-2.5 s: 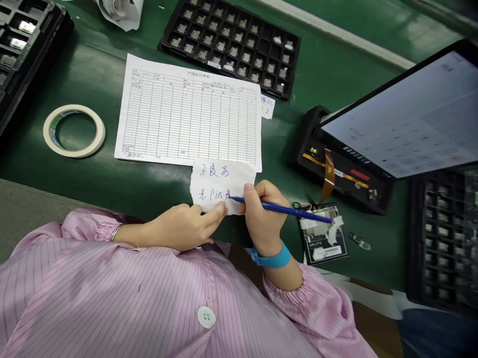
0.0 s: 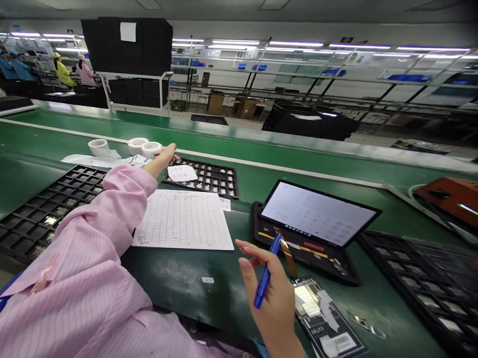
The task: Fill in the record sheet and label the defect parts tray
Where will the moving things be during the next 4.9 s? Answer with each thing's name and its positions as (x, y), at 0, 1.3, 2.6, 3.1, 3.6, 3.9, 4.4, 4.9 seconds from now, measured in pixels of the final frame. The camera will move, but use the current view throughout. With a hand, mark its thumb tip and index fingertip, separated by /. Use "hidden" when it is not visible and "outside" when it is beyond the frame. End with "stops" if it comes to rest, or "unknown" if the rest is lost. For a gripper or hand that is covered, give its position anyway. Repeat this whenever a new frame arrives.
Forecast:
blue pen: (267, 271) (227, 294) (220, 183) (206, 178) (231, 172) (233, 170) (237, 173) (215, 175)
handwritten white paper label: (182, 173) (182, 173) (177, 174) (183, 172) (212, 152) (216, 149) (218, 155) (196, 158)
right hand: (243, 261)/(243, 249) (213, 282)/(220, 301) (206, 163)/(205, 164) (194, 167)/(195, 169) (225, 154)/(224, 157) (228, 153)/(227, 156) (232, 156)/(232, 159) (208, 158)/(208, 161)

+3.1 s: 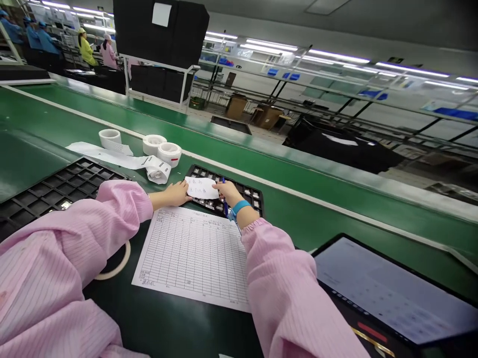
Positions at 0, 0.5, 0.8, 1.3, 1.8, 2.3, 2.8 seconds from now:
blue pen: (225, 197) (262, 199) (266, 196) (270, 202) (238, 195) (229, 197) (235, 194)
handwritten white paper label: (202, 188) (243, 171) (248, 168) (250, 176) (219, 173) (208, 180) (216, 175)
right hand: (214, 181)/(214, 184) (257, 175)/(255, 178) (261, 175)/(259, 178) (266, 179)/(264, 183) (232, 175)/(231, 177) (221, 179)/(220, 181) (228, 176)/(228, 179)

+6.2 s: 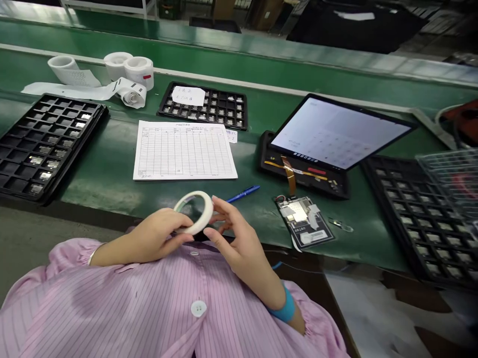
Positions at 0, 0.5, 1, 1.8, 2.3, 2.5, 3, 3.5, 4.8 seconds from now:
thin roll of masking tape: (193, 213) (204, 207) (199, 207) (197, 221) (184, 204) (186, 203) (187, 201) (185, 197) (98, 165)
small piece of masking tape: hidden hidden hidden hidden hidden hidden (212, 211) (204, 212) (260, 189)
left hand: (188, 235)/(188, 231) (208, 234)/(204, 231) (213, 235)/(207, 229) (205, 248)/(205, 242) (198, 223)/(193, 223) (201, 224)/(194, 225) (203, 219)/(203, 213) (201, 215)/(202, 208) (150, 130)/(145, 120)
right hand: (208, 228)/(211, 199) (216, 229)/(220, 222) (216, 224)/(221, 225) (215, 231)/(220, 235) (228, 229)/(235, 219) (217, 227)/(216, 213) (212, 221)/(207, 218) (214, 218)/(203, 214) (256, 197)/(257, 189)

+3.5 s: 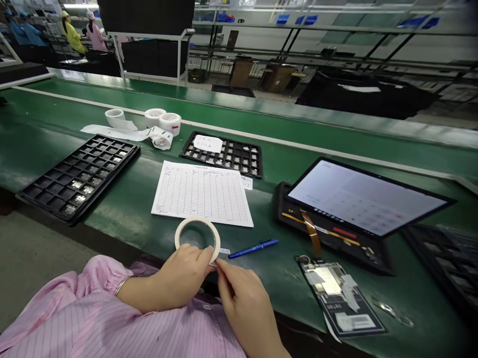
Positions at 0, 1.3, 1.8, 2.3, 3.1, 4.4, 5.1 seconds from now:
handwritten white paper label: (208, 143) (208, 143) (213, 143) (220, 163) (254, 261) (247, 215) (216, 127)
thin roll of masking tape: (197, 241) (123, 195) (123, 195) (123, 195) (123, 195) (123, 195) hidden
small piece of masking tape: (215, 262) (276, 246) (279, 254) (275, 253) (268, 217) hidden hidden
left hand: (211, 264)/(213, 256) (173, 171)/(169, 162) (207, 137)/(200, 137) unknown
right hand: (225, 271)/(213, 263) (272, 255)/(272, 245) (274, 261)/(289, 248) (270, 261)/(282, 244) (269, 228)/(307, 188) (262, 227)/(256, 214) (225, 126)/(225, 130)

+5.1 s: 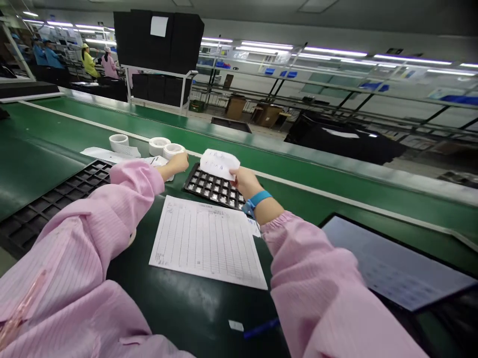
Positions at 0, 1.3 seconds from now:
handwritten white paper label: (220, 164) (210, 177)
left hand: (193, 161)/(190, 159) (195, 180)/(193, 172)

